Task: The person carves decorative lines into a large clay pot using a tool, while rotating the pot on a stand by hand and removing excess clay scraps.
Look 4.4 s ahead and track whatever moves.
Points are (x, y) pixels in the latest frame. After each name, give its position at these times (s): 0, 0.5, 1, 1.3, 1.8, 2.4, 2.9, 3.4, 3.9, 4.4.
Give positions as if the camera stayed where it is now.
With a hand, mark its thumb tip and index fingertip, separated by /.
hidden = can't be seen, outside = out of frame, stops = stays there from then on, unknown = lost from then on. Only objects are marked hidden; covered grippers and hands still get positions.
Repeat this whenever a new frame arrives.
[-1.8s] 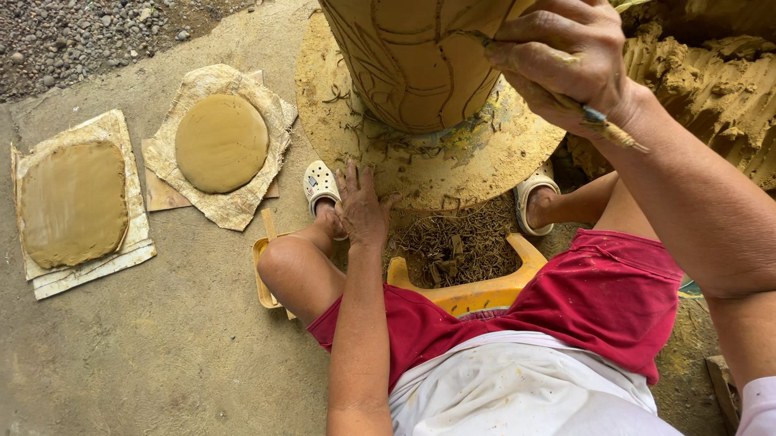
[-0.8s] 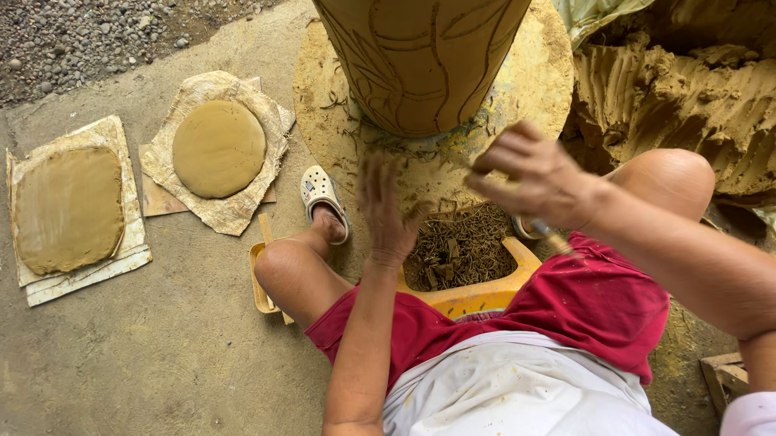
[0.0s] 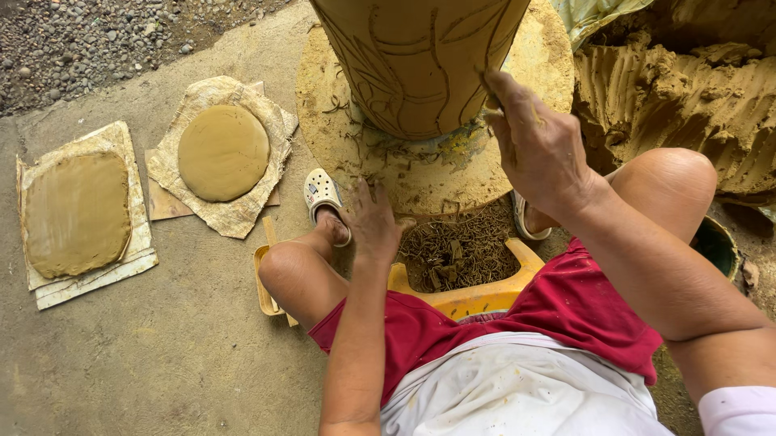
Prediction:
clay carving tool: (507, 124) (493, 101) (499, 95) (502, 95) (499, 93) (500, 124) (477, 106) (477, 109) (490, 114) (512, 140)
right hand: (490, 115)/(494, 80) (478, 96)/(470, 66) (481, 91)/(477, 61) (489, 82)/(487, 66) (493, 92)/(490, 80) (493, 108)/(487, 102) (466, 90)/(463, 74) (469, 96)/(464, 80) (482, 101)/(480, 83) (500, 117)/(500, 113)

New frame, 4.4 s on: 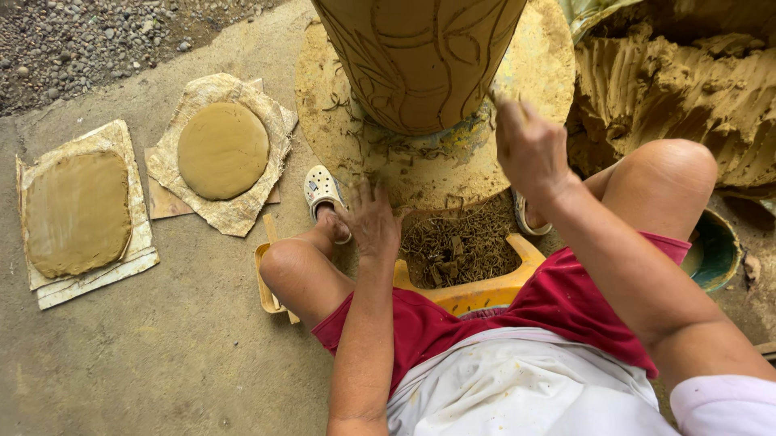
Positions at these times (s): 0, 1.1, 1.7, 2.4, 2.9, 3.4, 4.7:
clay carving tool: (509, 131) (563, 86) (627, 48) (551, 131) (539, 150) (533, 167) (514, 175)
large carved clay pot: (417, 58) (417, 58) (417, 58) (409, 71) (414, 75) (418, 71) (417, 62)
left hand: (411, 211)/(377, 179) (420, 212)/(386, 180) (401, 202)/(385, 178) (427, 219)/(381, 180) (407, 214)/(367, 171) (416, 213)/(381, 164) (432, 216)/(397, 170)
right hand: (496, 108)/(496, 104) (497, 53)/(508, 62) (543, 36)/(538, 37) (540, 145)/(525, 136) (530, 152)/(530, 115) (524, 153)/(530, 117) (507, 165)/(508, 131)

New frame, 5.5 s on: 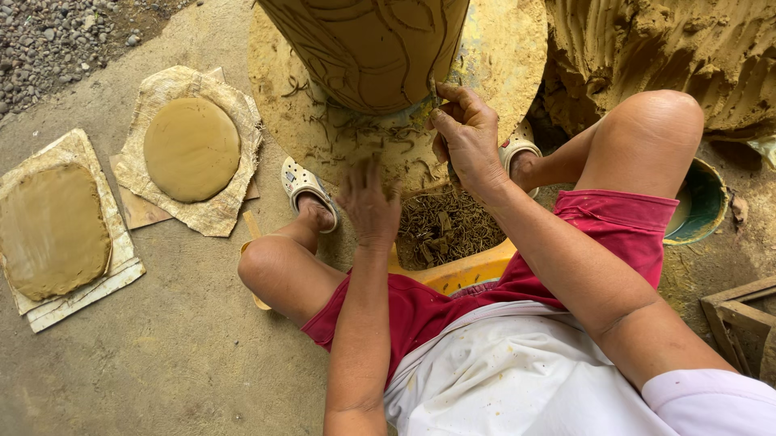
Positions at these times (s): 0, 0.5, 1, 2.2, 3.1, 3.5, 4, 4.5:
clay carving tool: (444, 131) (454, 118) (460, 108) (461, 112) (453, 112) (471, 110) (487, 105) (492, 98)
left hand: (404, 184)/(378, 155) (388, 187)/(352, 160) (397, 208)/(367, 168) (389, 207)/(374, 169) stops
right hand: (435, 113)/(436, 86) (444, 97)/(448, 71) (452, 87)/(451, 66) (455, 99)/(454, 69) (442, 106)/(441, 79) (461, 100)/(458, 76) (474, 76)/(468, 56) (474, 60)/(473, 48)

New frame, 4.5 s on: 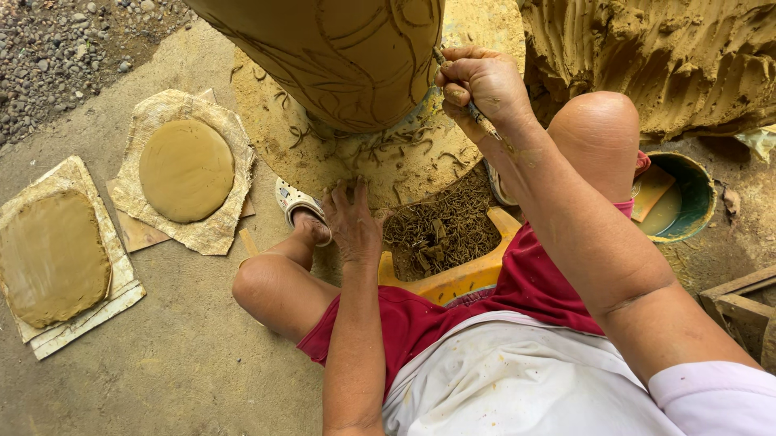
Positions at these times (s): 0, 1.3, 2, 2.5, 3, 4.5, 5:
clay carving tool: (469, 103) (448, 101) (454, 109) (452, 107) (448, 118) (440, 121) (433, 121)
left hand: (375, 218)/(360, 181) (369, 209)/(360, 181) (377, 216)/(360, 178) (378, 217)/(361, 178) (361, 211)/(359, 179) (384, 216)/(351, 184) (375, 216)/(346, 185)
right hand: (448, 66)/(447, 54) (431, 70)/(425, 53) (444, 88)/(438, 69) (442, 84)/(436, 65) (433, 87)/(427, 69) (438, 116)/(434, 89) (427, 117)/(424, 90)

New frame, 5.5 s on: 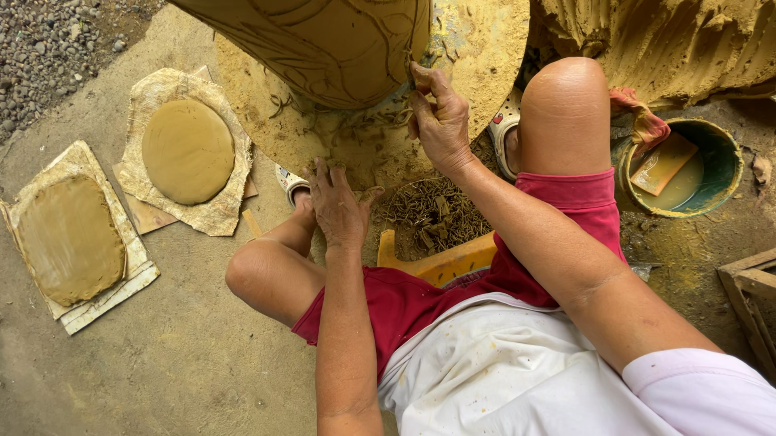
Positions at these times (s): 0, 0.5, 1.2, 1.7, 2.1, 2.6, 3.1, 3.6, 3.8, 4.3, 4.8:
clay carving tool: (420, 97) (417, 106) (431, 91) (428, 94) (424, 100) (425, 111) (403, 184) (431, 137) (490, 52) (449, 94) (411, 88)
large carved clay pot: (325, 45) (325, 45) (325, 45) (325, 45) (325, 45) (325, 45) (317, 54) (308, 57) (306, 58) (296, 64) (291, 69)
left hand: (371, 198)/(337, 168) (374, 195)/(334, 168) (380, 193)/(337, 169) (380, 193)/(335, 166) (379, 195)/(336, 170) (362, 199)/(336, 170) (377, 186)/(361, 160) (351, 182)/(339, 175) (359, 186)/(342, 170) (388, 196)/(343, 172) (387, 197)/(343, 174)
right hand: (414, 94)/(411, 66) (409, 99)/(405, 75) (427, 89)/(422, 64) (423, 87)/(417, 63) (422, 95)/(416, 76) (425, 112)/(416, 99) (403, 187)/(378, 172) (416, 138)/(403, 124) (467, 103)/(454, 65) (399, 59)/(395, 67) (365, 59)/(359, 75)

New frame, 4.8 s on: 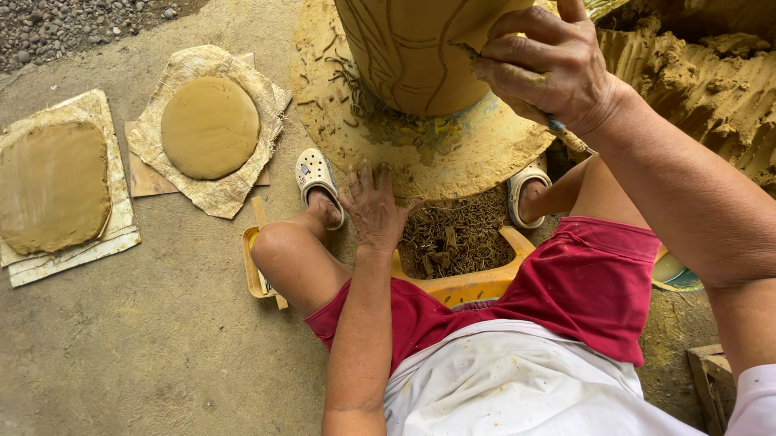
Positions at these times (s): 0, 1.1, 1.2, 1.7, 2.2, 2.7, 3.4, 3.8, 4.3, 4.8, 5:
clay carving tool: (524, 97) (517, 102) (524, 102) (517, 129) (470, 117) (481, 113) (544, 101) (505, 160) (496, 109) (502, 89) (502, 85)
left hand: (420, 203)/(385, 171) (396, 198)/(362, 158) (394, 198)/(362, 158) (396, 198)/(363, 160) (397, 200)/(362, 161) (401, 200)/(361, 160) (397, 198)/(364, 160) (406, 197)/(365, 162) (387, 188)/(382, 177) (408, 197)/(374, 160) (408, 196)/(374, 160)
right hand: (489, 63)/(485, 72) (484, 68)/(487, 67) (487, 65)/(491, 66) (478, 83)/(492, 88) (451, 81)/(454, 86) (455, 81)/(469, 85) (503, 69)/(509, 64) (492, 152)/(480, 142) (485, 93)/(484, 73) (490, 71)/(493, 60) (492, 69)/(492, 59)

